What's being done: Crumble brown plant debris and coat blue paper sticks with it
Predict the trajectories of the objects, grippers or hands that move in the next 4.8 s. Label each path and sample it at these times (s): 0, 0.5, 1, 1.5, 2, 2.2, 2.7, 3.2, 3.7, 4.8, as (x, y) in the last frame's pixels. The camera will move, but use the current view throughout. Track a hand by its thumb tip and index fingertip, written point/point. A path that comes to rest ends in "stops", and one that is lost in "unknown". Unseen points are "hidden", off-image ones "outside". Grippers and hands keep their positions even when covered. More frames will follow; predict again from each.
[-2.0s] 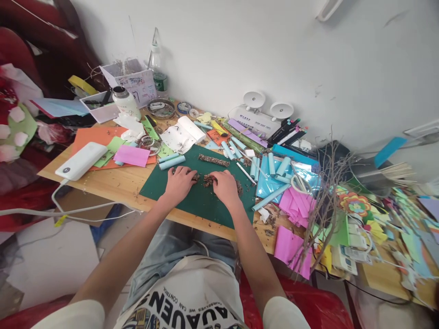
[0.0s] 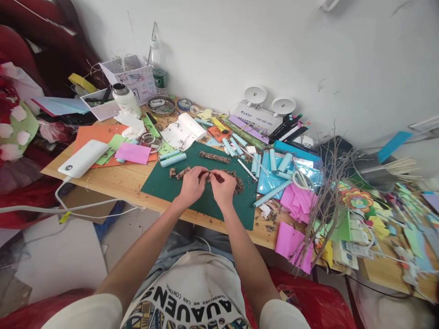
short brown bark-like stick: (183, 173) (183, 173) (183, 173) (183, 173) (183, 173) (183, 173) (183, 173) (183, 173) (183, 173) (203, 171)

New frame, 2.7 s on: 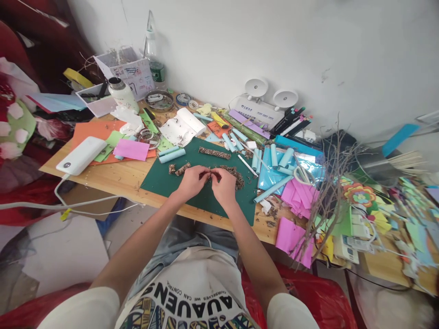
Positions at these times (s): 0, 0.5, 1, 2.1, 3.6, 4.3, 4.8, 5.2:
short brown bark-like stick: (182, 169) (182, 169) (182, 169) (201, 167) (204, 171) stops
left hand: (208, 173)/(211, 175) (211, 168)/(211, 171) (203, 176)/(204, 174) (204, 168)/(206, 164) (205, 167)/(202, 170) (205, 164)/(204, 170) (209, 168)/(208, 169) (208, 163)/(207, 167)
right hand: (213, 174)/(208, 172) (214, 171)/(215, 169) (212, 170)/(207, 167) (206, 166)/(205, 163) (210, 171)/(207, 171) (206, 168)/(202, 168) (212, 168)/(208, 171) (214, 165)/(210, 165)

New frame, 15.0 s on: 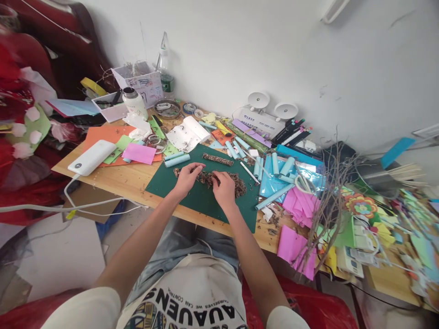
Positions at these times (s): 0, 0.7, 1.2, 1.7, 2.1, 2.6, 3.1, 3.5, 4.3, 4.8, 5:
left hand: (202, 167)/(205, 167) (204, 170)/(208, 168) (210, 172)/(207, 171) (212, 174)/(211, 171) (213, 175)/(212, 174) (211, 177)/(214, 178) (207, 171)/(205, 172) (210, 175)/(210, 174) (212, 174)/(210, 174) (210, 176)/(213, 177) (209, 173)/(210, 174)

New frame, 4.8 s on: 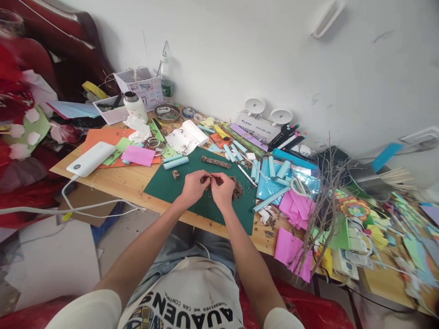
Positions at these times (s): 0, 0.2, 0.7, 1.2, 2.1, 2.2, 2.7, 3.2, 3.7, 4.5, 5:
left hand: (207, 178)/(210, 179) (207, 175)/(208, 176) (205, 178)/(207, 182) (191, 161)/(198, 165) (213, 181)/(212, 175) (213, 181)/(212, 176) (211, 181)/(208, 179) (209, 179)/(208, 176) (208, 174)/(207, 173) (209, 176)/(208, 175) (203, 178)/(208, 179)
right hand: (212, 178)/(209, 176) (212, 175)/(214, 174) (214, 177)/(209, 176) (211, 176)/(209, 169) (212, 178)/(210, 176) (212, 179)/(210, 176) (212, 180)/(208, 179) (211, 179)/(209, 175) (216, 172)/(216, 170) (210, 176)/(208, 174) (215, 179)/(207, 178)

